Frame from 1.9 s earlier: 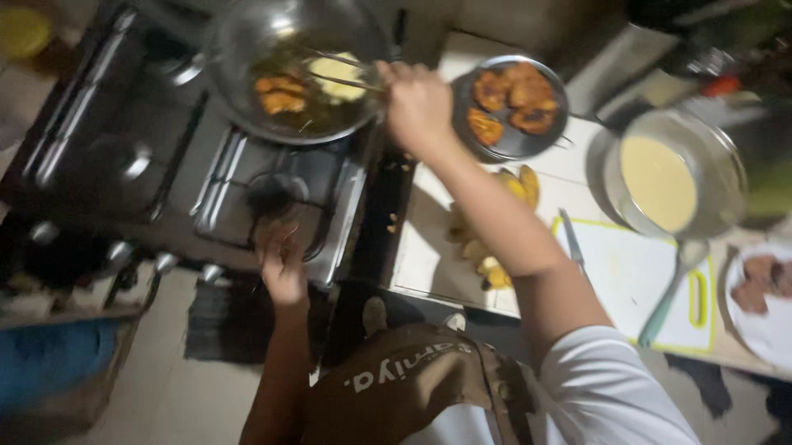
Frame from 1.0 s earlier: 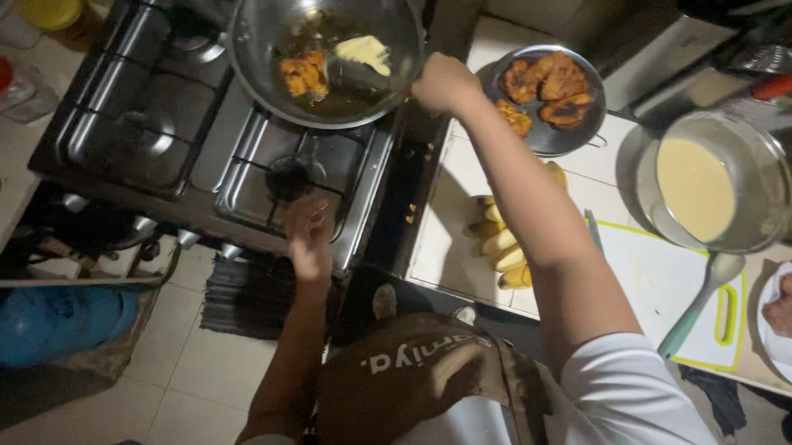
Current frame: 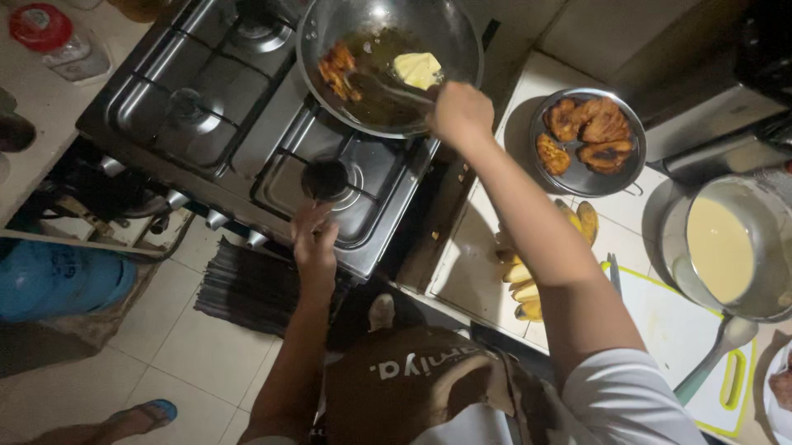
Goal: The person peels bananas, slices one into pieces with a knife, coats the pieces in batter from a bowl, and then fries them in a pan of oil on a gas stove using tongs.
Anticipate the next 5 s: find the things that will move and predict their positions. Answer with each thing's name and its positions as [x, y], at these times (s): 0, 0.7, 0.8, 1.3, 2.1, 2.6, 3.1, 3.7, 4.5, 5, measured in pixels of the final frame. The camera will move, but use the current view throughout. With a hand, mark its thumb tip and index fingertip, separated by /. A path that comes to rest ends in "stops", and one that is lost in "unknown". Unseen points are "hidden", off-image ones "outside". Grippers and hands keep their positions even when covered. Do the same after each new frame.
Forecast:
metal tongs: [406, 94] [399, 87] [406, 79] [417, 100] [423, 136] [459, 142] [696, 234] [690, 205] [681, 340] [683, 304]
golden-brown banana fritter: [339, 70] [339, 65] [345, 47] [357, 63] [365, 95] [396, 84] [628, 175] [610, 179] stops
left hand: [335, 226]/[329, 209] [336, 228]/[332, 211] [337, 228]/[333, 211] [351, 226]/[345, 206] [356, 230]/[351, 213] [362, 223]/[365, 209] [441, 234]/[446, 218] [463, 244]/[465, 228] [531, 255]/[543, 238] [569, 241]/[581, 226]
right hand: [427, 113]/[444, 109] [424, 107]/[436, 94] [434, 102]/[441, 89] [445, 131]/[451, 113] [449, 170]/[455, 153] [475, 181]/[481, 167] [715, 253]/[707, 257] [706, 222]/[710, 234] [675, 380]/[701, 377] [664, 351]/[692, 336]

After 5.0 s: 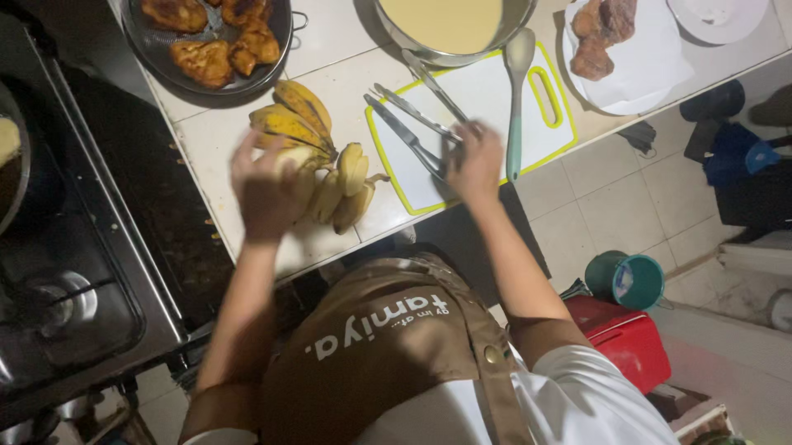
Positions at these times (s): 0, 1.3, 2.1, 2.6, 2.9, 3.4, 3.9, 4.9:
metal tongs: [427, 109] [448, 114] stops
steel knife: [406, 136] [358, 138] [352, 179] [350, 177] [354, 178] [339, 173] [339, 183] [340, 184]
bunch of yellow bananas: [301, 142] [304, 144] [295, 156] [295, 154] [300, 152] [294, 153] [293, 159] [290, 151]
single small banana: [295, 158] [293, 141] [288, 154] [297, 155] [302, 154] [295, 154] [293, 156] [296, 149]
left hand: [288, 157]/[280, 135] [296, 155]/[275, 131] [290, 174]/[268, 148] [313, 178]/[278, 122] [314, 174]/[283, 115] [307, 173]/[277, 116] [307, 177]/[274, 127] [302, 162]/[290, 136]
right hand: [456, 154]/[459, 125] [372, 178]/[374, 161] [379, 214]/[369, 187] [375, 211]/[366, 184] [377, 213]/[372, 187] [357, 202]/[353, 177] [348, 204]/[342, 177] [351, 207]/[350, 182]

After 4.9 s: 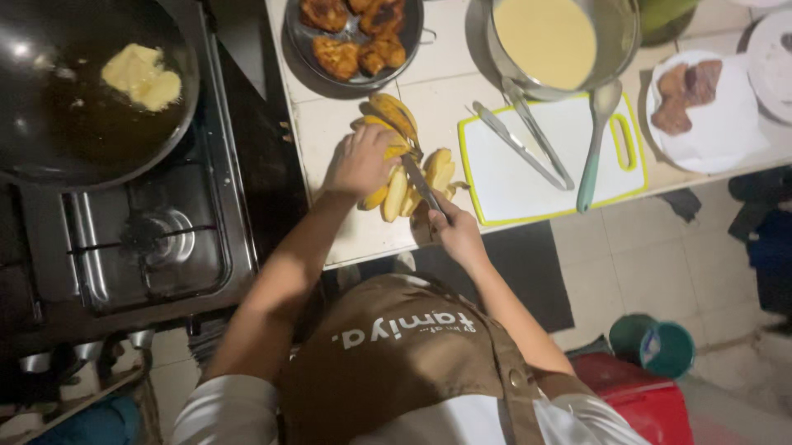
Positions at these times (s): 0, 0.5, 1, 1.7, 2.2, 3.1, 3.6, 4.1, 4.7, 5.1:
steel knife: [423, 188] [428, 189] [583, 232] [451, 185] [428, 186] [423, 177] [409, 189] [406, 193] stops
bunch of yellow bananas: [390, 148] [407, 149] [413, 144] [409, 151] [407, 147] [395, 142] stops
single small banana: [392, 148] [412, 151] [414, 150] [414, 140] [404, 137] [350, 162] [358, 173] [363, 179] [368, 185] [366, 178]
left hand: [400, 161]/[396, 135] [414, 164]/[408, 138] [423, 165]/[417, 130] [408, 144]/[408, 123] [408, 145]/[404, 119] [348, 167]/[331, 143] [359, 186]/[345, 164] [368, 193]/[352, 169] [379, 198]/[359, 179] [373, 179]/[366, 180]
right hand: [432, 210]/[434, 188] [427, 203]/[431, 182] [583, 238]/[571, 237] [456, 225]/[461, 196] [435, 215]/[438, 188] [433, 212]/[437, 185] [433, 226]/[429, 199] [429, 226]/[424, 200] stops

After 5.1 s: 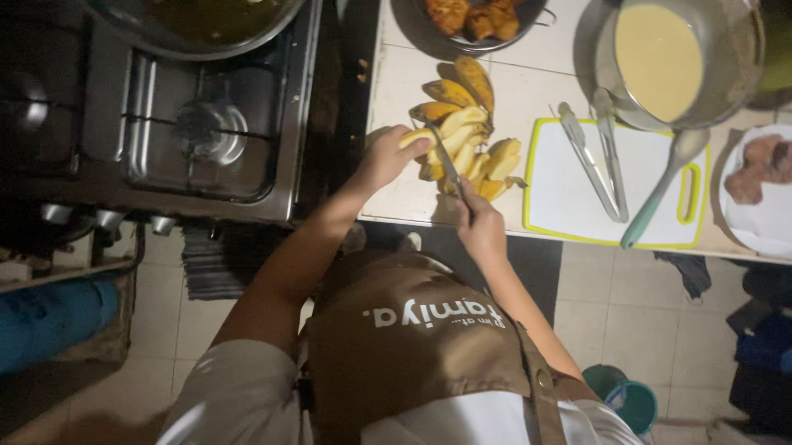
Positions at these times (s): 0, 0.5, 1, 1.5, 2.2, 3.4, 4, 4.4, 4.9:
steel knife: [449, 167] [445, 167] [443, 163] [446, 167] [525, 147] [475, 171] [470, 172] [511, 180] [498, 183]
single small banana: [417, 140] [417, 147] [411, 145] [394, 126] [447, 120] [452, 144] [459, 147] [440, 140] [436, 139]
left hand: [425, 142]/[416, 142] [415, 139]/[413, 141] [428, 157]/[412, 138] [396, 125]/[398, 117] [430, 111]/[453, 99] [452, 150]/[451, 117] [457, 153]/[462, 119] [422, 126]/[445, 121] [427, 121]/[452, 106]
right hand: [460, 203]/[464, 177] [459, 208]/[462, 178] [456, 208]/[461, 180] [458, 209]/[462, 181] [517, 191]/[523, 162] [480, 201]/[496, 161] [471, 199]/[481, 166] [512, 171]/[506, 151] [496, 186]/[512, 147]

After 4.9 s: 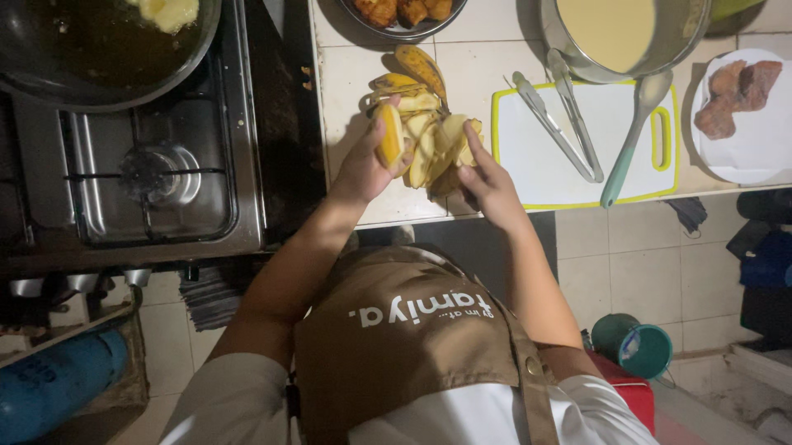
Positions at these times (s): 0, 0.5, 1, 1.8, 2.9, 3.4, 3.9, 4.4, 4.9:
steel knife: [460, 167] [414, 180] [415, 176] [482, 146] [411, 189] [408, 186] stops
single small banana: [390, 133] [404, 134] [405, 140] [398, 162] [404, 147] stops
left hand: [375, 118]/[400, 96] [379, 114]/[403, 102] [378, 120]/[404, 115] [394, 135]/[418, 134] [390, 119]/[413, 120] [396, 121]/[415, 122] [394, 121]/[412, 121] stops
right hand: [459, 171]/[468, 128] [427, 202]/[429, 153] [424, 198]/[425, 153] [483, 147]/[471, 129] [425, 204]/[438, 159] [420, 202]/[435, 151] [419, 198]/[436, 149] [418, 194]/[440, 149] [419, 191]/[442, 147]

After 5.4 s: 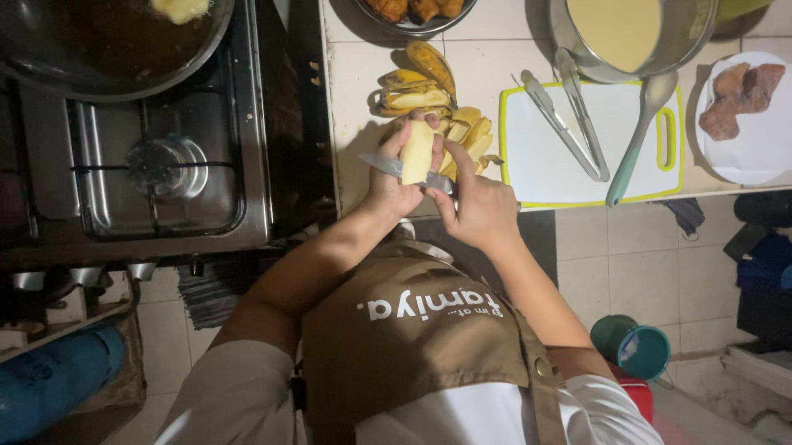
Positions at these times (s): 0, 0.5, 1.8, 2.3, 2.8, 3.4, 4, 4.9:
steel knife: [421, 177] [430, 177] [428, 169] [431, 167] [466, 185] [419, 184] [423, 181] [424, 179]
single small banana: [417, 152] [414, 157] [413, 168] [413, 170] [409, 141] [415, 149] stops
left hand: [404, 124]/[419, 121] [401, 125]/[412, 127] [405, 128]/[423, 141] [402, 129]/[421, 141] [387, 105]/[408, 111] [397, 111]/[417, 121] stops
right hand: [431, 192]/[454, 144] [432, 188]/[458, 143] [434, 183]/[456, 142] [441, 181]/[464, 142] [478, 204]/[500, 168] [429, 197]/[448, 149] [431, 192]/[451, 140] [431, 191]/[450, 143]

